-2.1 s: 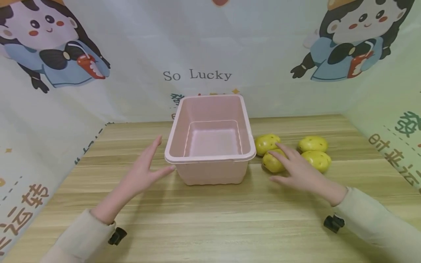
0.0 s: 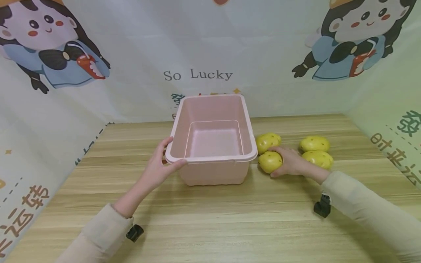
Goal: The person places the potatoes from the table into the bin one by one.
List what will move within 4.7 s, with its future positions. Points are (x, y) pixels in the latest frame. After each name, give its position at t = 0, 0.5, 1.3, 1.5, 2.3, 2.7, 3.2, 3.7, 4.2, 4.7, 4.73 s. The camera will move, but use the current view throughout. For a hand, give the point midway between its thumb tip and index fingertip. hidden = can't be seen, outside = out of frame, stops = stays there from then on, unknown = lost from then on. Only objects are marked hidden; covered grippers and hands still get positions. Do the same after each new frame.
yellow potato: (271, 161) (274, 153) (282, 132) (281, 127) (264, 102) (251, 95) (235, 92) (220, 91) (210, 96) (205, 104) (205, 104)
right hand: (260, 160) (262, 152) (270, 131) (268, 126) (252, 104) (241, 97) (226, 94) (213, 93) (202, 99) (199, 106) (200, 106)

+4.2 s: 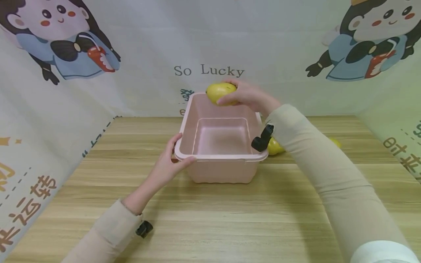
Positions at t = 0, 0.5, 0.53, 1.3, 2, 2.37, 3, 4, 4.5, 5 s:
yellow potato: (222, 94) (215, 101) (215, 101) (229, 143) stops
yellow potato: (276, 147) (276, 147) (276, 147) (276, 147) (276, 147) (276, 147) (276, 147) (279, 143) (279, 142) (283, 140)
right hand: (213, 96) (209, 103) (210, 103) (237, 84) (263, 99) (269, 109) (270, 127) (268, 140) (267, 141) (271, 139)

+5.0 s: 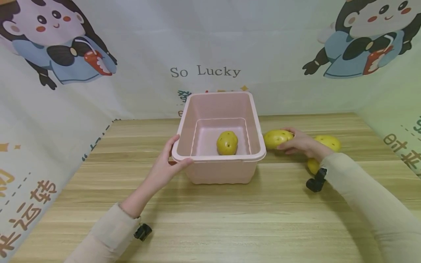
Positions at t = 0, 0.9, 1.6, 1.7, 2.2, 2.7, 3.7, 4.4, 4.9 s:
yellow potato: (278, 140) (282, 129) (280, 112) (278, 108) (268, 94) (253, 85) (219, 93) (210, 134) (210, 134)
right hand: (269, 138) (274, 128) (270, 113) (269, 109) (261, 96) (248, 88) (217, 94) (214, 101) (232, 93)

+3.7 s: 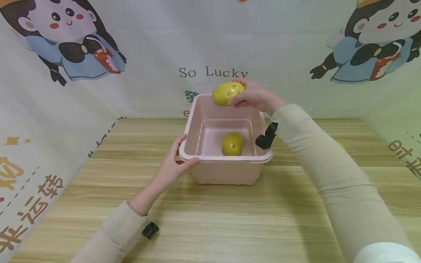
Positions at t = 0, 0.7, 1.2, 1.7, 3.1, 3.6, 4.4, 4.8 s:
yellow potato: (228, 94) (219, 134) stops
right hand: (225, 95) (221, 101) (239, 94) (263, 91) (310, 113) (318, 131) (324, 146) (322, 156)

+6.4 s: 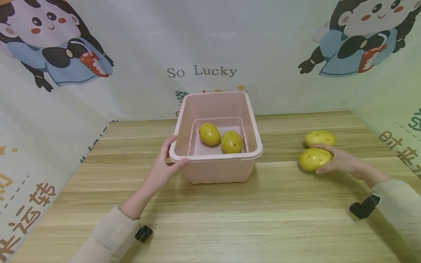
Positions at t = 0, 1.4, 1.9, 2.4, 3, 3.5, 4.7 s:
yellow potato: (316, 159) (317, 142) (315, 120) (308, 106) (294, 97) (278, 92) (227, 89)
right hand: (302, 156) (302, 139) (300, 119) (294, 107) (280, 98) (266, 93) (224, 91)

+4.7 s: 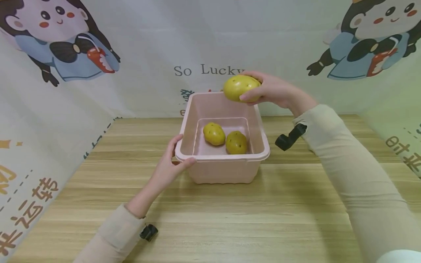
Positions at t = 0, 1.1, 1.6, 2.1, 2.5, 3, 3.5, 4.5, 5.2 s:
yellow potato: (242, 88) (217, 103) (217, 107) (225, 152) stops
right hand: (232, 91) (208, 103) (209, 106) (211, 108) (222, 103) (264, 94) (290, 101) (307, 126) (309, 139)

